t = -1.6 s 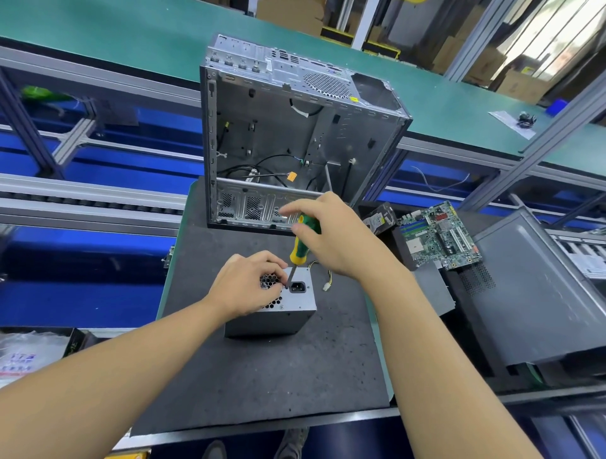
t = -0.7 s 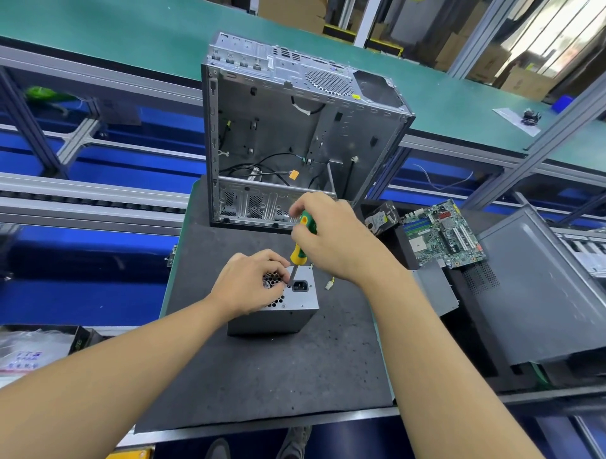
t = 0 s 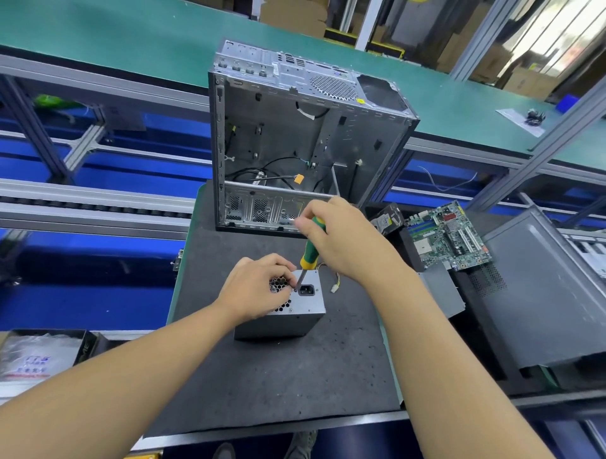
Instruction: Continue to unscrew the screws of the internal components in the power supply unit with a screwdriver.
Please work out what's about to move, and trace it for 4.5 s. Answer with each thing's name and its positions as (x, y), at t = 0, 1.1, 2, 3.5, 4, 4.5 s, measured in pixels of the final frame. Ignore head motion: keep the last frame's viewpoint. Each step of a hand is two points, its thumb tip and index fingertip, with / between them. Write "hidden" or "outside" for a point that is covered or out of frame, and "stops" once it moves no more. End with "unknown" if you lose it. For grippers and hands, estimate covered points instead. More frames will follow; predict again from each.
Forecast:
right hand: (297, 214)/(300, 221) (300, 218)/(302, 223) (305, 232)/(305, 225) (309, 237)/(299, 221) (311, 234)/(290, 231) (311, 232)/(302, 217)

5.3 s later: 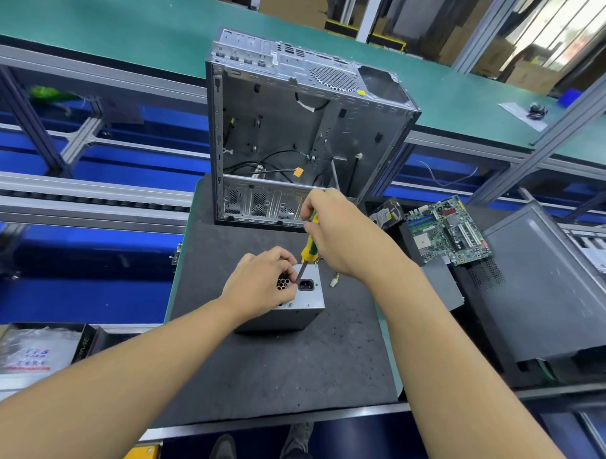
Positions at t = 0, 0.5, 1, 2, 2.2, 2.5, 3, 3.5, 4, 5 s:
left hand: (292, 284)/(292, 285) (288, 284)/(292, 283) (279, 280)/(290, 278) (285, 284)/(292, 285) (285, 284)/(291, 286) (286, 285)/(293, 284) (285, 285)/(291, 285) (284, 285)/(292, 285) (285, 285)/(291, 285) (291, 284)/(294, 286)
right hand: (307, 221)/(305, 218) (299, 226)/(299, 225) (310, 234)/(303, 225) (290, 210)/(301, 211) (300, 216)/(306, 205) (302, 233)/(298, 215) (303, 220)/(298, 192) (310, 223)/(303, 223) (318, 220)/(312, 203) (312, 228)/(299, 213)

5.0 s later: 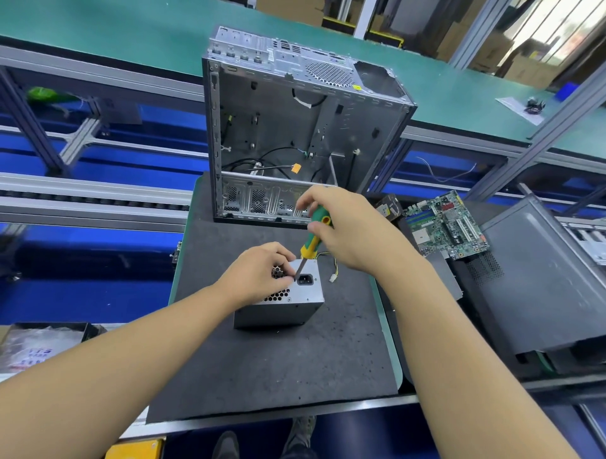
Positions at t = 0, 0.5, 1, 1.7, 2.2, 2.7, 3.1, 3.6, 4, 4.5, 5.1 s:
green and yellow screwdriver: (312, 243) (322, 238) (321, 237) (329, 231) (348, 240) (433, 278) (438, 284) (442, 292) (419, 287) hidden hidden
left hand: (290, 278)/(293, 281) (290, 278)/(292, 269) (290, 278)/(293, 277) (297, 243)/(301, 236) (328, 237)/(337, 239) (406, 277)/(412, 276) (415, 301)/(420, 310) (441, 287)/(441, 294) (379, 238)/(374, 245) (274, 289)/(273, 260) (272, 298)/(269, 272)
right hand: (310, 221)/(296, 207) (326, 211)/(318, 200) (320, 208)/(321, 198) (326, 233)/(309, 227) (331, 239)/(327, 236) (422, 277)/(421, 277) (441, 325)/(432, 325) (436, 294)/(435, 293) (374, 249)/(364, 244) (283, 293)/(284, 260) (301, 278)/(294, 270)

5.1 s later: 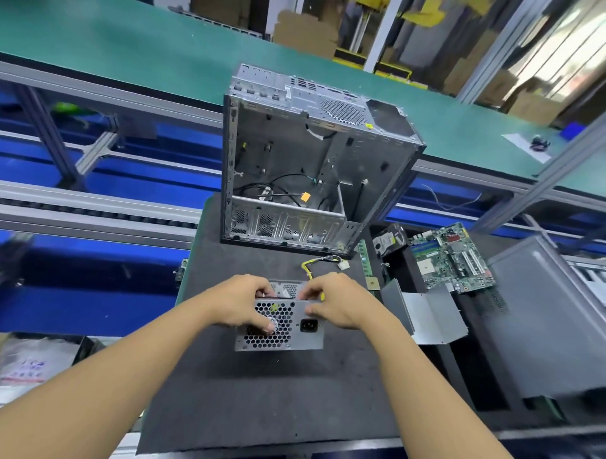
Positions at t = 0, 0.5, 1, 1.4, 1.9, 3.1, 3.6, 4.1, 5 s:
green and yellow screwdriver: hidden hidden hidden (326, 364) (327, 364) (311, 387) (336, 375) (344, 369) (343, 374)
grey metal power supply unit: (280, 318) (263, 323) (262, 321) (264, 321) (263, 322) (263, 322) (264, 324) (270, 331) (269, 336)
left hand: (275, 328)/(273, 300) (235, 351)/(241, 337) (270, 344)/(249, 342) (266, 325)/(247, 335) (261, 328)/(245, 336) (241, 304)/(231, 324) (246, 309)/(239, 325) (281, 320)/(275, 315) (279, 335)/(289, 330)
right hand: (305, 308)/(299, 300) (293, 330)/(290, 332) (273, 356)/(269, 340) (282, 362)/(268, 351) (280, 347)/(270, 346) (261, 355)/(273, 335) (290, 359)/(294, 339) (298, 355)/(298, 340) (302, 359)/(298, 342)

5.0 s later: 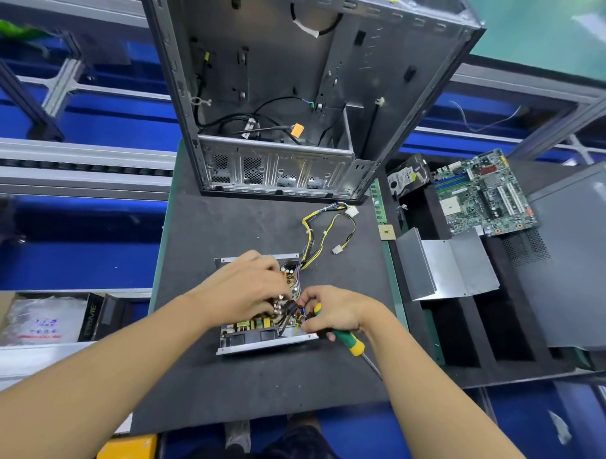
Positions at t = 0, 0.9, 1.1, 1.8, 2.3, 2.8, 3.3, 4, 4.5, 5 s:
green and yellow screwdriver: (351, 344) (316, 271) (305, 261) (381, 204) (304, 247) (293, 250) (280, 248) (267, 240) (274, 241) (274, 252)
grey metal power supply unit: (265, 305) (263, 302) (259, 306) (264, 319) (258, 317) stops
left hand: (275, 306)/(286, 300) (220, 266)/(230, 248) (248, 299)/(246, 285) (251, 292)/(262, 297) (257, 295)/(268, 277) (268, 281)/(271, 279) (256, 278)/(268, 280) (268, 285)/(259, 279) (272, 283)/(263, 271) (270, 272)/(262, 274)
right hand: (304, 329)/(299, 309) (316, 284)/(295, 267) (286, 256)/(277, 248) (443, 128)/(443, 143) (320, 172)/(325, 183) (299, 186)/(305, 195) (275, 188)/(283, 193) (239, 203)/(279, 203) (281, 226)/(267, 194) (258, 216)/(277, 195)

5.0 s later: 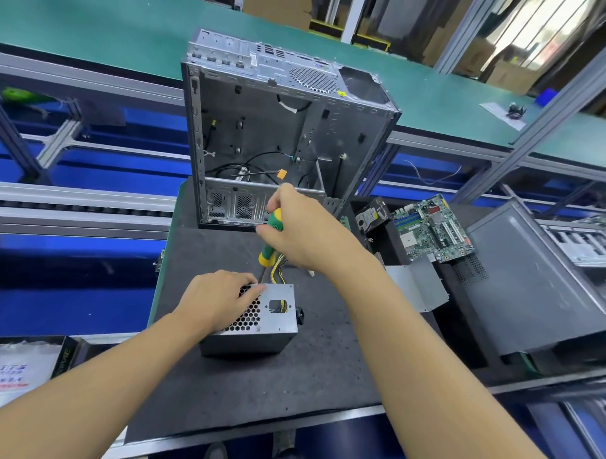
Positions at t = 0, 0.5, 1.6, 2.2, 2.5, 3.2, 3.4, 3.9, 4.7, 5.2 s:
left hand: (261, 281)/(253, 286) (267, 296)/(256, 283) stops
right hand: (258, 224)/(271, 211) (269, 229)/(257, 218) (241, 221)/(240, 231) (249, 229)/(249, 238) (271, 220)/(275, 211) (258, 211)/(270, 205) (261, 223)/(256, 215) (252, 215)/(250, 199) (257, 231)/(257, 215) (263, 230)/(248, 191)

